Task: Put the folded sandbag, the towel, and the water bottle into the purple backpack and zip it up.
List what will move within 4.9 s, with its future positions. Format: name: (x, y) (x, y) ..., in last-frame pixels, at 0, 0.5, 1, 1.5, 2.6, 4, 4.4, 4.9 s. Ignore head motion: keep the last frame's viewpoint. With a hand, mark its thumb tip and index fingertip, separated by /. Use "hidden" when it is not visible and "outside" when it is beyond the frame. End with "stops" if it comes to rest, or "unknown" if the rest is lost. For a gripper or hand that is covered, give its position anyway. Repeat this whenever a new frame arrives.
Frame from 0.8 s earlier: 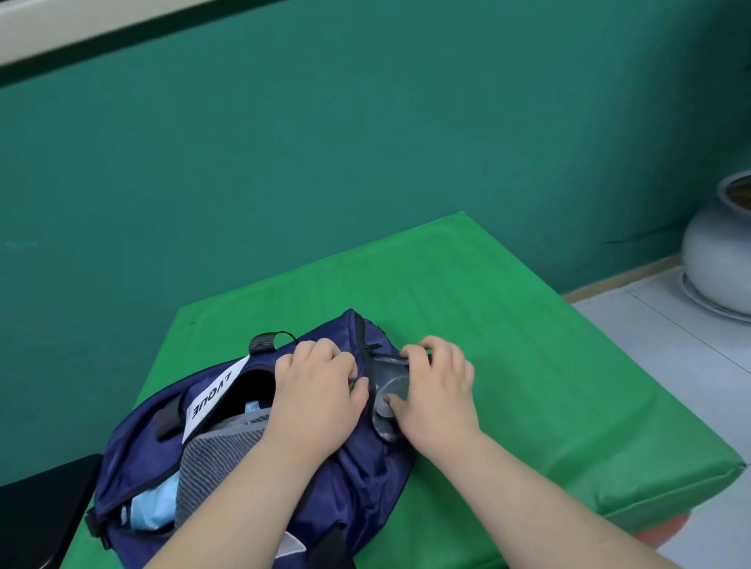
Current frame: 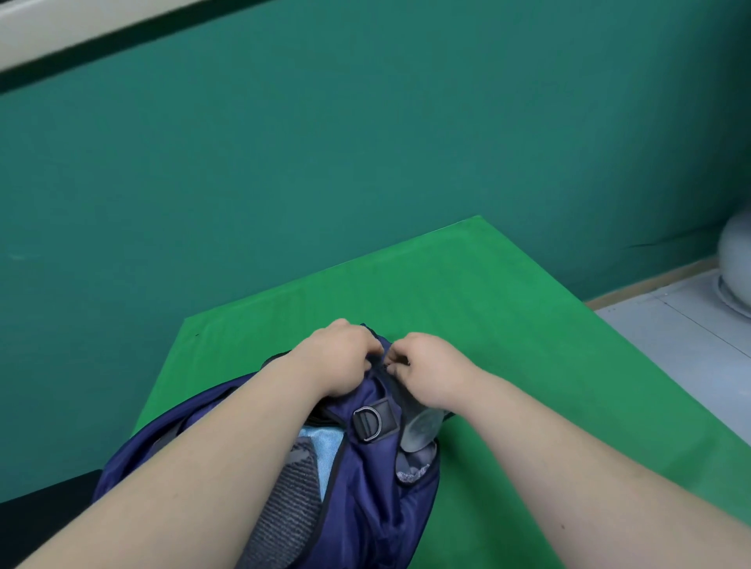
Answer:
purple duffel bag: (282, 469) (276, 466) (262, 488) (264, 490) (255, 497) (233, 515) (232, 509) (227, 513)
left hand: (364, 367)/(378, 362) (361, 355)/(364, 347) (405, 408)/(414, 400) (418, 460)/(422, 438) (377, 470)/(390, 459) outside/(68, 554) outside/(113, 521) outside/(109, 538)
right hand: (393, 366)/(390, 367) (417, 401)/(416, 407) (421, 418)/(416, 419) (440, 462)/(436, 452) (453, 455)/(443, 434) outside/(102, 549) outside/(113, 565) outside/(107, 566)

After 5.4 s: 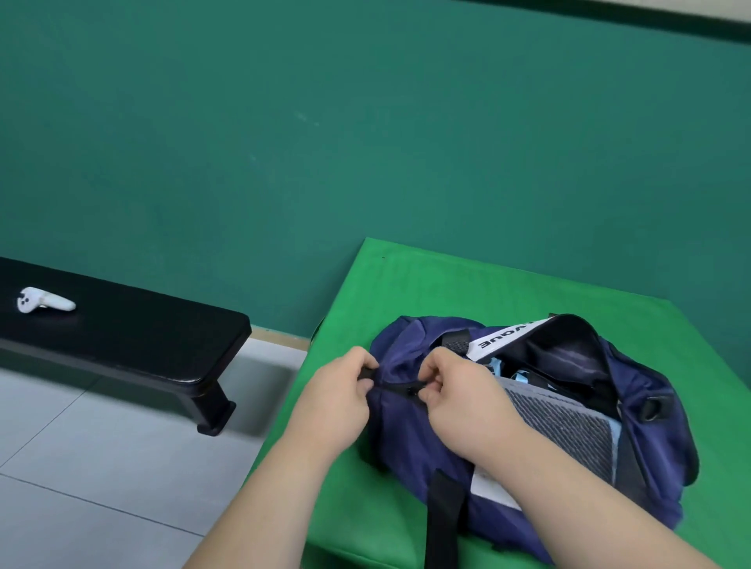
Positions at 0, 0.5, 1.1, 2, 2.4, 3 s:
purple duffel bag: (528, 428) (551, 433) (575, 439) (564, 442) (546, 432) (534, 411)
left hand: (365, 378)/(376, 368) (447, 410)/(443, 399) (542, 441)/(536, 405) (529, 426)/(538, 402) (440, 394)/(439, 370) (446, 354)/(447, 353)
right hand: (429, 387)/(422, 381) (466, 392)/(478, 382) (585, 415)/(614, 415) (701, 446)/(690, 394) (687, 401)/(678, 395) (639, 427)/(639, 404)

